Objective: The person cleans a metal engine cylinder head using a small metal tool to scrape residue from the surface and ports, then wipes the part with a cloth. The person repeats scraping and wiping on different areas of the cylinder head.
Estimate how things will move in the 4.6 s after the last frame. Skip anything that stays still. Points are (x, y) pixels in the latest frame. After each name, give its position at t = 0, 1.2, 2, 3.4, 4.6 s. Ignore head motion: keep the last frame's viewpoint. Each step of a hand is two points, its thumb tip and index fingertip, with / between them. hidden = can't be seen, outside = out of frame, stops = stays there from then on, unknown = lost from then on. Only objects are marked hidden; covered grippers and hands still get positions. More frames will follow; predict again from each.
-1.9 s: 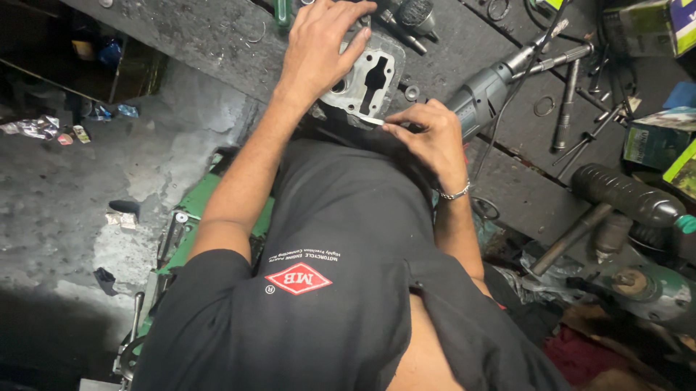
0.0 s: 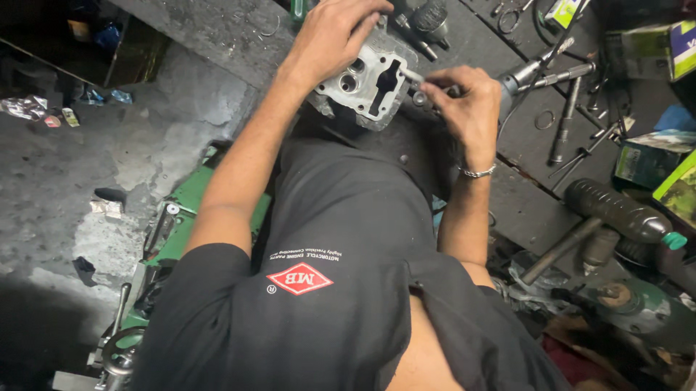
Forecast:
metal engine cylinder head: hidden (358, 74) (334, 81) stops
small flat metal blade: (413, 76) hidden (367, 102) (373, 79) (371, 109)
right hand: (420, 94)/(425, 82) (408, 71)/(415, 60) (385, 111)/(388, 98) (377, 96)/(382, 85) (384, 117)/(390, 102)

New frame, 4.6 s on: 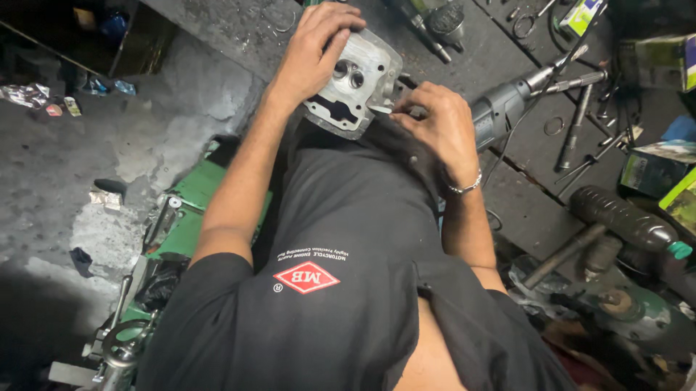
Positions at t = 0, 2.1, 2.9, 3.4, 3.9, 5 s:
metal engine cylinder head: (350, 84) (350, 82) (348, 82) (348, 82) (348, 84) (409, 83)
small flat metal blade: (382, 110) (402, 61) (390, 129) hidden hidden hidden
left hand: (354, 28)/(364, 17) (337, 23)/(350, 9) unknown
right hand: (394, 118)/(401, 104) (406, 83)/(412, 70) (399, 143)/(397, 128) (401, 140)/(398, 127) (386, 122)/(390, 105) (354, 168)/(361, 144)

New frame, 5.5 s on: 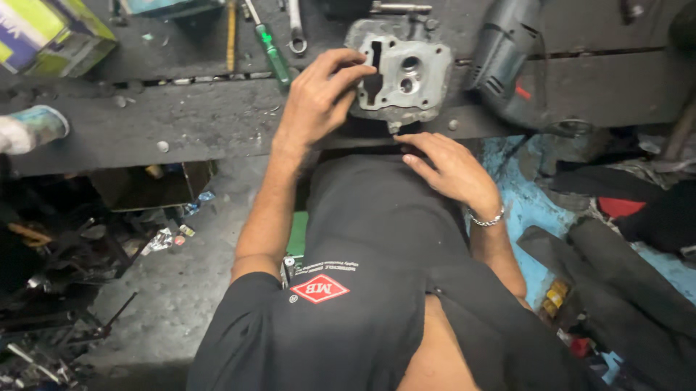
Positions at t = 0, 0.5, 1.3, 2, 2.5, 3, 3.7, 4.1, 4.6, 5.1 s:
metal engine cylinder head: (400, 78) (404, 72) (465, 82) (516, 141) (549, 102) (549, 102) (437, 107) (430, 106) stops
yellow-handled scraper: (231, 36) (231, 36) (231, 36) (236, 24) (240, 14) (558, 65) (491, 87) (479, 78) (485, 86) (487, 86)
left hand: (352, 88)/(367, 68) (370, 84)/(374, 61) (367, 82)/(378, 53) (426, 62)/(432, 37) (256, 28)/outside (543, 116)/(553, 54) (400, 84)/(387, 58) (393, 81)/(380, 58) stops
right hand: (406, 160)/(400, 138) (421, 135)/(415, 124) (499, 119)/(491, 109) (474, 86)/(465, 66) (501, 70)/(493, 58) (535, 52)/(536, 49) (462, 75)/(475, 88) (454, 63)/(468, 79) (459, 66)/(471, 81) (459, 68)/(470, 82)

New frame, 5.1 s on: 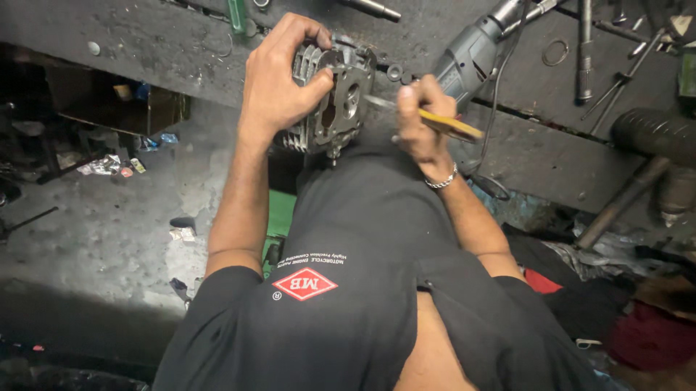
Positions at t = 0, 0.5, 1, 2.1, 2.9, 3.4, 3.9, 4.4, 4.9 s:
yellow-handled scraper: (431, 117) (431, 117) (426, 126) (418, 127) (415, 130) (418, 126) (414, 130) (404, 129) (407, 142)
right hand: (403, 87)/(413, 107) (405, 86)/(413, 106) (399, 94)/(409, 112) (391, 99)/(403, 115) (392, 98)/(402, 114) (391, 95)/(402, 115) (386, 99)/(399, 120) (373, 98)/(392, 113) (380, 110)/(396, 124)

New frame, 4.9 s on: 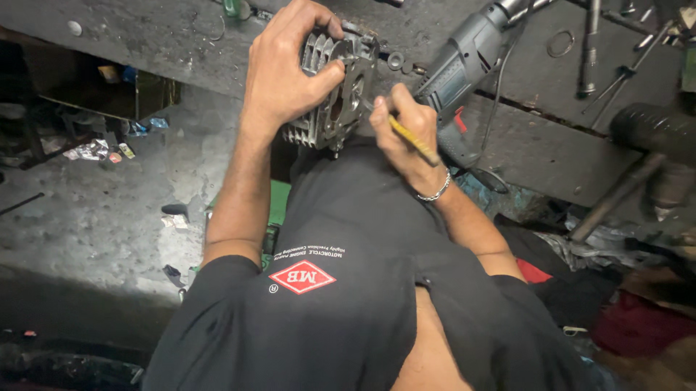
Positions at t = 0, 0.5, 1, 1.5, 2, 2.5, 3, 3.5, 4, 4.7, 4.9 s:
yellow-handled scraper: (406, 134) (415, 116) (406, 114) (394, 140) (412, 125) (418, 127) (402, 128) (421, 119) (404, 108) (418, 108) (431, 100)
left hand: (336, 62)/(326, 32) (316, 59)/(311, 27) (321, 60)/(317, 29) (334, 61)/(330, 31) (318, 60)/(316, 29) (325, 65)/(321, 33) (330, 58)/(325, 25) (325, 56)/(319, 26) unknown
right hand: (379, 100)/(395, 115) (389, 89)/(400, 107) (372, 83)/(388, 100) (367, 106)/(384, 118) (382, 101)/(398, 113) (383, 103)/(401, 117) (390, 98)/(403, 110) (388, 94)/(406, 108) (374, 81)/(396, 91) (385, 89)/(404, 102) (388, 89)/(411, 101)

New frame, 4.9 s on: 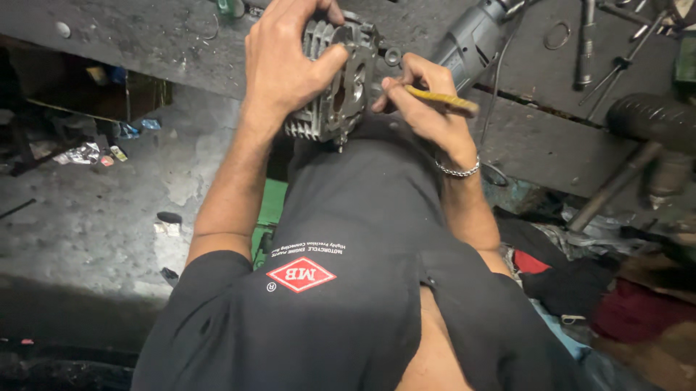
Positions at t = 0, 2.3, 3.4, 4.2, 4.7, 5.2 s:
metal engine cylinder head: (339, 80) (327, 80) stops
yellow-handled scraper: (428, 96) (448, 108) (438, 108) (406, 124) (433, 93) (415, 116)
left hand: (334, 44)/(328, 19) (314, 52)/(310, 24) (313, 49)/(313, 19) (314, 50)/(313, 19) (306, 46)/(307, 21) (307, 47)/(308, 22)
right hand: (385, 85)/(408, 97) (424, 111)/(437, 117) (413, 107)/(431, 117) (384, 124)/(410, 125) (407, 98)/(424, 105) (375, 114)/(408, 113)

